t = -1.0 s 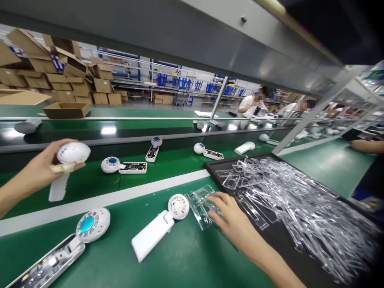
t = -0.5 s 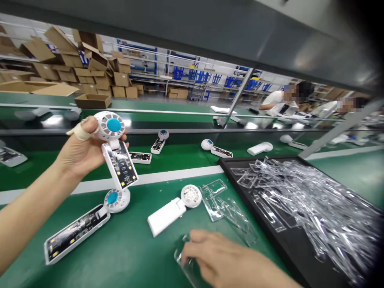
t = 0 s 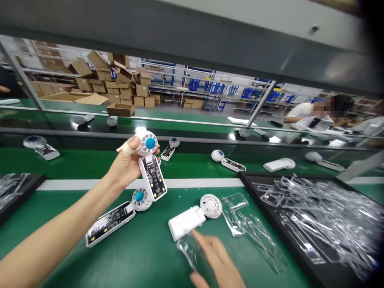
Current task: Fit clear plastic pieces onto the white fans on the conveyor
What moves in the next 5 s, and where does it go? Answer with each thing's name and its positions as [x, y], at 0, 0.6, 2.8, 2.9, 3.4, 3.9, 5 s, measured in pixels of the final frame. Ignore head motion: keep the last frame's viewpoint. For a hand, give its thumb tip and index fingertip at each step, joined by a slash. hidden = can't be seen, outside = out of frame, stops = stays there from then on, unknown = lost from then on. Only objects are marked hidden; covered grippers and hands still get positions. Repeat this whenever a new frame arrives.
white handheld fan: [151, 162] [142, 155] [55, 142] [55, 142] hidden hidden hidden
white handheld fan: [170, 148] [170, 148] [122, 146] [121, 146] [175, 183] [174, 194] [174, 194]
white handheld fan: [228, 161] [228, 161] [228, 161] [228, 161] [228, 161] [175, 158] [231, 132]
clear plastic cover: [178, 219] [148, 170] [49, 151] hidden hidden hidden hidden
clear plastic cover: hidden hidden [234, 201] [234, 202] [233, 204] [239, 194] [291, 132]
left hand: [144, 137]/[149, 138] [132, 136]/[140, 135] [126, 146]/[122, 142] [127, 146]/[120, 144] [167, 191]/[174, 181] [162, 148]/[154, 150] [195, 135]/[190, 138]

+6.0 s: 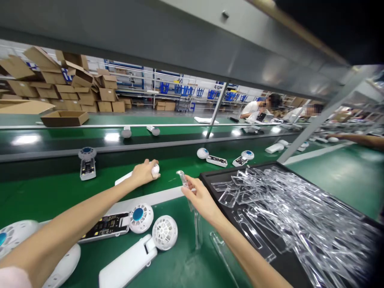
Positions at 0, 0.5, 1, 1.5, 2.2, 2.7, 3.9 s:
white handheld fan: [120, 223] [120, 223] [120, 223] [120, 223] [118, 222] [138, 166] [96, 167]
white handheld fan: [139, 174] [151, 161] [154, 152] [146, 152] [69, 168] [69, 168] hidden
clear plastic cover: [186, 188] [155, 172] [159, 164] [159, 166] [73, 175] hidden hidden
clear plastic cover: [198, 228] [198, 228] [198, 228] [198, 228] [177, 196] [86, 204] [87, 180]
clear plastic cover: [225, 256] [225, 256] [225, 256] [225, 256] [225, 256] [225, 256] [218, 246]
left hand: [161, 174]/[159, 163] [155, 137]/[158, 135] [154, 130]/[158, 131] [164, 145]/[158, 143] [141, 222]/[146, 198] [141, 147]/[136, 146] [119, 161]/[107, 158]
right hand: [181, 188]/[180, 177] [155, 175]/[164, 153] [158, 175]/[167, 148] [171, 149]/[158, 162] [185, 189]/[180, 181] [136, 178]/[146, 162] [216, 240]/[220, 230]

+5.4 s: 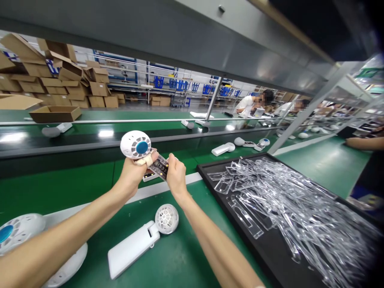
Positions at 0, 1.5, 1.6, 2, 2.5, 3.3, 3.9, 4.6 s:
white handheld fan: [147, 155] [50, 154] [50, 154] [50, 154] [50, 154] [50, 154] hidden hidden
white handheld fan: [151, 175] [161, 153] [161, 152] [166, 161] [123, 156] [99, 170] stops
white handheld fan: [144, 238] [144, 238] [144, 238] [144, 238] [144, 238] [157, 176] [168, 171] [166, 168]
clear plastic cover: hidden [162, 165] [164, 164] [177, 175] [154, 175] [102, 177] stops
clear plastic cover: hidden [220, 169] [220, 169] [220, 169] [214, 168] [194, 182] [172, 180] [171, 184]
left hand: [162, 151]/[156, 151] [167, 136]/[160, 137] [165, 137]/[162, 139] [183, 164]/[174, 161] [151, 171]/[138, 158] [156, 141]/[155, 147] [164, 147]/[166, 150] [161, 139]/[162, 141]
right hand: [171, 153]/[163, 165] [164, 172]/[169, 154] [165, 174]/[170, 154] [186, 160]/[174, 171] [213, 162]/[216, 163] [201, 185]/[200, 158] [167, 178]/[177, 158] [165, 185]/[177, 163]

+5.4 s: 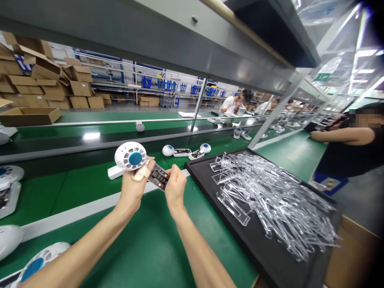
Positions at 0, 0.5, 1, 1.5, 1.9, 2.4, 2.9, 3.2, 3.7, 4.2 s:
white handheld fan: [144, 166] [69, 176] [8, 185] [8, 185] [8, 185] [8, 185] [8, 185] hidden hidden hidden
white handheld fan: [116, 171] [116, 171] [106, 171] [102, 163] [112, 172] [120, 167] [115, 171] [118, 175] [28, 179] outside
white handheld fan: [176, 151] [176, 151] [176, 151] [176, 151] [176, 151] [176, 151] [176, 151] [176, 151] [176, 151] [77, 154]
clear plastic cover: [158, 177] [86, 184] [16, 191] [16, 191] [16, 191] [16, 191] hidden hidden hidden hidden
clear plastic cover: hidden [217, 166] [213, 170] [154, 238] [166, 223] [118, 179] [127, 185] [131, 186] [29, 195] [0, 196]
clear plastic cover: hidden hidden hidden [189, 187] [189, 187] [189, 187] [189, 187] [189, 187] [187, 191] [174, 202]
right hand: [172, 166]/[161, 175] [226, 176]/[216, 169] [219, 174]/[214, 174] [174, 245]/[152, 251] [166, 223]/[174, 212] [130, 184]/[140, 164] [144, 174]/[143, 167] [149, 168]/[139, 181] [184, 182]/[192, 184] [179, 209]/[175, 197]

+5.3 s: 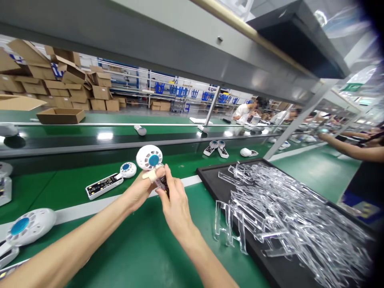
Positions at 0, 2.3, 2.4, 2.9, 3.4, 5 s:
white handheld fan: [155, 168] [116, 163] stops
white handheld fan: [112, 181] [153, 171] [156, 173] [157, 166] [165, 177] [66, 172]
clear plastic cover: [162, 182] hidden hidden [108, 177] stops
clear plastic cover: [223, 222] hidden [167, 179] [163, 178] [180, 189] hidden
clear plastic cover: [238, 230] [238, 230] [238, 230] [238, 230] [238, 230] [191, 225]
left hand: [164, 165]/[163, 164] [159, 149]/[154, 148] [162, 151]/[156, 149] [163, 159]/[160, 157] [183, 174]/[173, 171] unknown

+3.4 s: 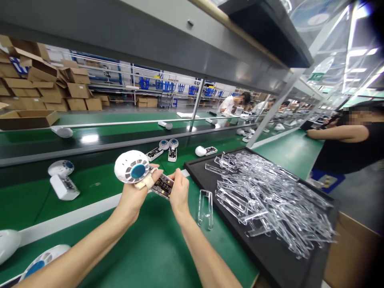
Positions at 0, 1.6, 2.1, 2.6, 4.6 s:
white handheld fan: [147, 175] [27, 184] [27, 184] [27, 184] hidden
white handheld fan: [157, 150] hidden [125, 164] [121, 167] outside
clear plastic cover: [206, 209] [180, 219] [156, 188] [125, 177] outside
right hand: [177, 168]/[167, 182] [187, 217]/[175, 209] [154, 194]/[150, 184] [122, 185]/[131, 169] [234, 188]/[228, 177]

